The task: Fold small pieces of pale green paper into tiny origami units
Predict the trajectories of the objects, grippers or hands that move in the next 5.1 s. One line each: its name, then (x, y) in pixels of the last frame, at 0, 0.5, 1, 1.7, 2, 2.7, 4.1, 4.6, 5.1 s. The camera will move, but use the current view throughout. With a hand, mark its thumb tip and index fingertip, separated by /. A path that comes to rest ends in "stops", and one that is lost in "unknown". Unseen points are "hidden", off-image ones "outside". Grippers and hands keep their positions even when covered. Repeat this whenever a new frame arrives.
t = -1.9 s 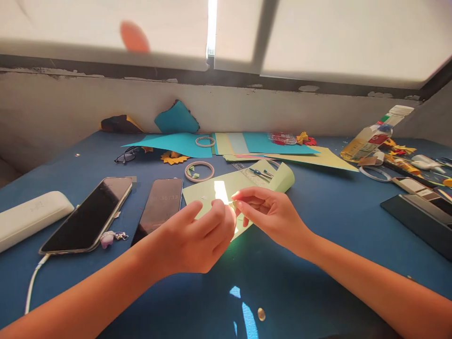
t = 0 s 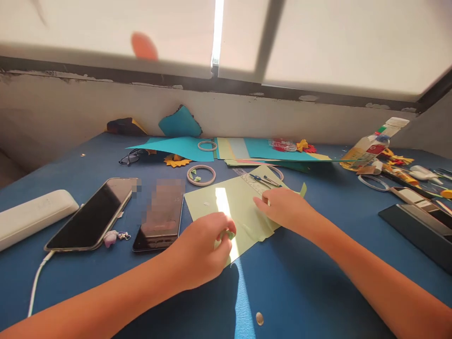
small folded pale green paper piece: (230, 234) hidden hidden hidden hidden (206, 228) (203, 225) (207, 229) (203, 231)
tiny pale green origami unit: hidden hidden hidden (219, 201) (226, 203) (238, 216) (234, 214) stops
left hand: (223, 234)/(233, 238) (223, 245)/(221, 256) (226, 245)/(214, 253) (220, 200)/(218, 212) (222, 206)/(222, 214) (228, 216)/(231, 220) (227, 217)/(233, 213) stops
right hand: (257, 199)/(267, 214) (219, 196)/(219, 194) unknown

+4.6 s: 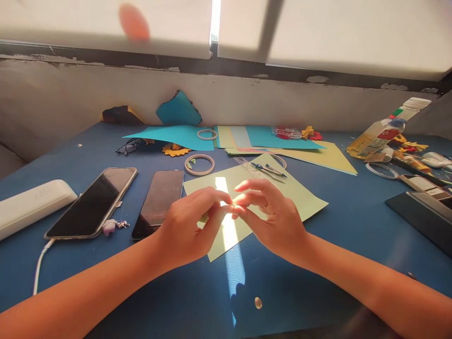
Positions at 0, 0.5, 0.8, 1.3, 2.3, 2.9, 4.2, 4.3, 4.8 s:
small folded pale green paper piece: (204, 218) (200, 220) (201, 215) (201, 214) (201, 212) hidden (218, 207) (220, 211) (227, 201)
left hand: (222, 205)/(231, 207) (222, 206)/(229, 204) (223, 205)/(230, 203) (227, 203)/(227, 208) (221, 202)/(222, 212) (224, 207)/(222, 219) (222, 214)/(228, 178) (224, 219)/(232, 178) (228, 206)/(229, 214)
right hand: (234, 207)/(237, 194) (234, 207)/(232, 212) (234, 211)/(234, 212) (235, 214)/(238, 218) (232, 211)/(226, 205) (229, 215)/(224, 205) (231, 207)/(227, 205) (230, 209)/(227, 209) (229, 201)/(232, 200)

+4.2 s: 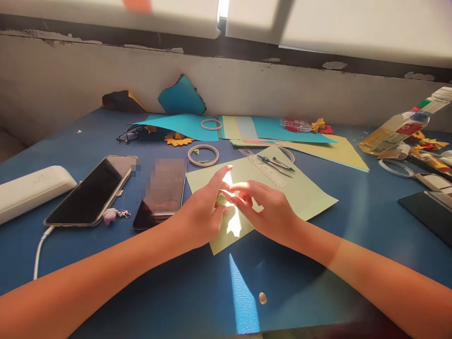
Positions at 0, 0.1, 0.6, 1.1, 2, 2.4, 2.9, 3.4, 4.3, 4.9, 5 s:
small folded pale green paper piece: (222, 200) (224, 204) (232, 193) (232, 189) (227, 193) (225, 177) (231, 197) (234, 197) stops
left hand: (225, 207)/(234, 170) (227, 212)/(237, 169) (233, 199)/(233, 207) (230, 194)/(229, 205) (227, 196)/(223, 207) (226, 192)/(222, 202) (232, 197)/(223, 216) (232, 191)/(236, 199) (236, 195)/(236, 201) stops
right hand: (237, 199)/(232, 197) (234, 202)/(232, 202) (235, 194)/(237, 192) (233, 198)/(234, 205) (241, 200)/(235, 199) (241, 204)/(239, 206) (242, 204)/(237, 206) (242, 202)/(242, 204) (243, 201)/(245, 206) stops

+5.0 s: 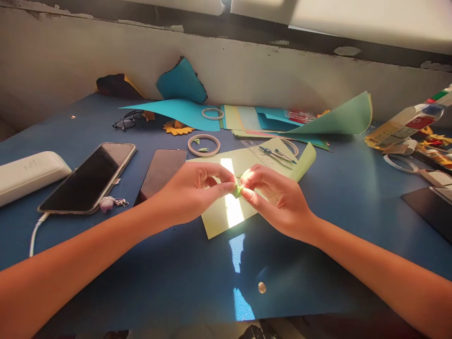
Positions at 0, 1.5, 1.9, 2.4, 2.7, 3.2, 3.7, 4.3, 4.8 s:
left hand: (235, 186)/(235, 193) (228, 190)/(236, 189) (231, 193)/(224, 208) (230, 191)/(225, 207) (230, 189)/(231, 197) (226, 187)/(228, 187) (227, 188)/(230, 188) (232, 192)/(230, 198) (230, 193)/(230, 196)
right hand: (245, 193)/(248, 197) (239, 181)/(243, 200) (239, 189)/(238, 202) (239, 190)/(227, 194) (241, 189)/(228, 193) (241, 182)/(235, 183) (244, 190)/(236, 182) (246, 190)/(243, 193) (249, 192)/(241, 185)

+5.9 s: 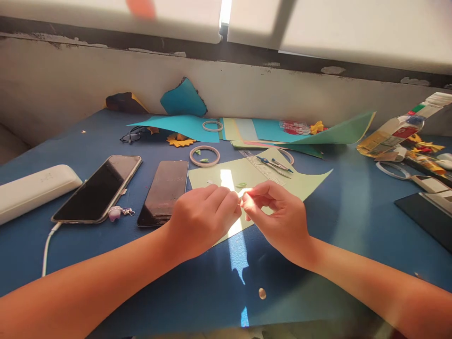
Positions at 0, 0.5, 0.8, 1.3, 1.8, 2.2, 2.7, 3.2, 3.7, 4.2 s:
small folded pale green paper piece: (240, 201) (227, 187) (219, 184) (228, 195) (234, 205) (230, 200) (223, 190) (209, 167) (207, 161) (233, 194)
tiny pale green origami unit: (242, 185) (242, 185) (242, 185) (233, 193) hidden hidden hidden hidden hidden hidden
left hand: (237, 202)/(231, 207) (225, 192)/(222, 197) (220, 189)/(213, 197) (223, 199)/(219, 205) (228, 209)/(229, 213) (227, 206)/(226, 213) (228, 191)/(221, 198) (215, 166)/(214, 176) (212, 160)/(211, 173) (237, 201)/(237, 207)
right hand: (246, 200)/(248, 201) (256, 183)/(249, 187) (248, 187)/(243, 182) (239, 192)/(234, 194) (238, 194)/(234, 197) (238, 193)/(235, 197) (241, 190)/(241, 197) (252, 179)/(246, 186) (257, 200)/(259, 207) (239, 192)/(236, 192)

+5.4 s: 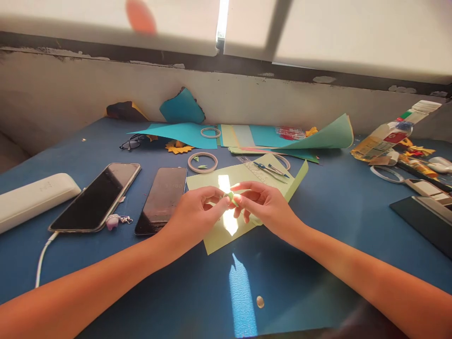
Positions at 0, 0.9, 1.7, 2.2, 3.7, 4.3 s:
small folded pale green paper piece: (230, 197) (233, 198) (236, 210) (233, 201) stops
left hand: (233, 198)/(231, 207) (233, 204)/(227, 216) (233, 215)/(241, 215) (226, 205)/(232, 203) (228, 208)/(224, 211) (228, 209)/(226, 210)
right hand: (233, 197)/(229, 194) (238, 200)/(235, 193) (241, 198)/(238, 194) (241, 199)/(240, 195) (244, 208)/(240, 206) (240, 209)/(236, 205)

